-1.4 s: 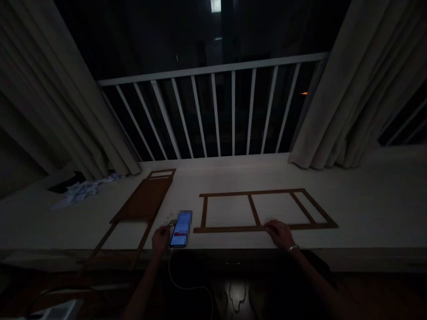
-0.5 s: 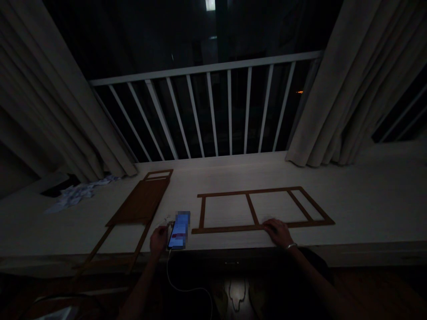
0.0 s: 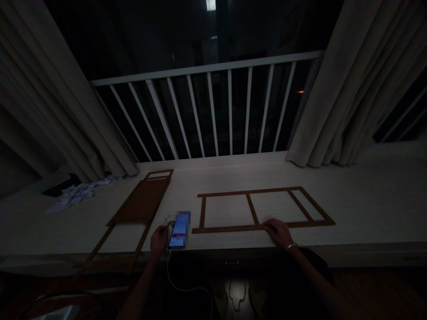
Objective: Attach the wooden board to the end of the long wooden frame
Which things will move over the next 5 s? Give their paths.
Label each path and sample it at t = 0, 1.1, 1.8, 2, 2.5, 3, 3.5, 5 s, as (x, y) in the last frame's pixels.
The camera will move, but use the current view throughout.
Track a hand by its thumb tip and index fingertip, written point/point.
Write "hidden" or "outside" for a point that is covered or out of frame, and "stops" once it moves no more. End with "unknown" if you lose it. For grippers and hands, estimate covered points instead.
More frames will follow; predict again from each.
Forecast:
left hand: (168, 229)/(168, 229) (210, 222)/(210, 221) (220, 224)/(223, 221) (220, 224)/(223, 222) (220, 221)/(221, 220) (218, 220)/(219, 220) (188, 211)/(187, 211) (207, 210)/(207, 210)

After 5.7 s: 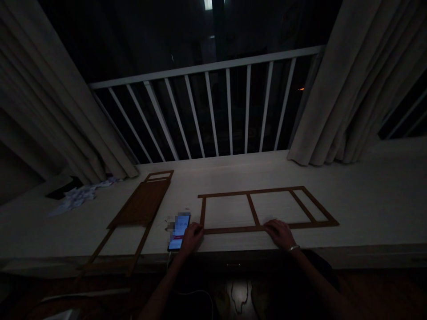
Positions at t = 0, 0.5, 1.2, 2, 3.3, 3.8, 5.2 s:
long wooden frame: (258, 209) (259, 210) (262, 214) (287, 216) (289, 216) (288, 215) (284, 214)
left hand: (203, 230)/(204, 228) (208, 239)/(209, 231) (211, 238)/(211, 237) (223, 214)/(221, 210) (224, 213)/(220, 212) (226, 218)/(221, 212) (186, 203)/(184, 201)
right hand: (268, 230)/(266, 226) (268, 231)/(266, 227) (273, 234)/(271, 228) (297, 202)/(295, 200) (227, 214)/(234, 210) stops

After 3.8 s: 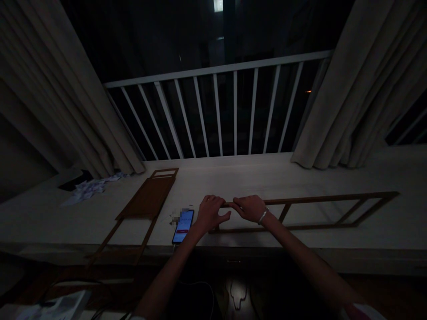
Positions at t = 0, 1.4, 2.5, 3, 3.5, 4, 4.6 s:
small screw: (191, 205) (191, 204) (189, 204) (214, 239) (216, 236) stops
left hand: (230, 213)/(226, 207) (191, 199)/(189, 197) (189, 205)/(189, 204) (216, 240)/(215, 239) (217, 238)/(218, 238) stops

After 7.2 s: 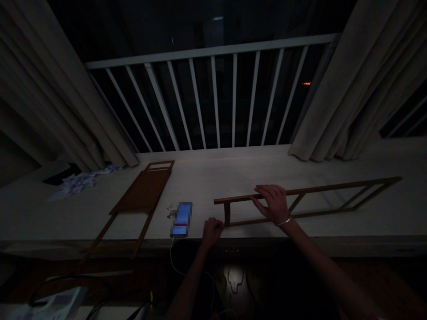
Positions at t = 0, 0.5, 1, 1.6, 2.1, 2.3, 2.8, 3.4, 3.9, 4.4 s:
right hand: (256, 200)/(256, 192) (244, 228)/(240, 220) (241, 223)/(240, 223) (232, 230)/(230, 222) (227, 227)/(229, 224) stops

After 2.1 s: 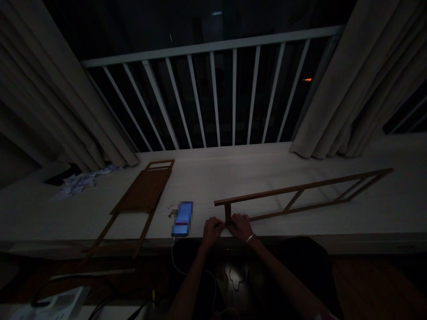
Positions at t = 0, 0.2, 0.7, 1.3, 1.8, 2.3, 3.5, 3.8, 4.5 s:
left hand: (224, 226)/(223, 225) (224, 227)/(224, 225) (225, 227)/(223, 225) (224, 227)/(224, 225) (224, 227)/(224, 225) (224, 227)/(224, 226) (182, 198)/(183, 199) stops

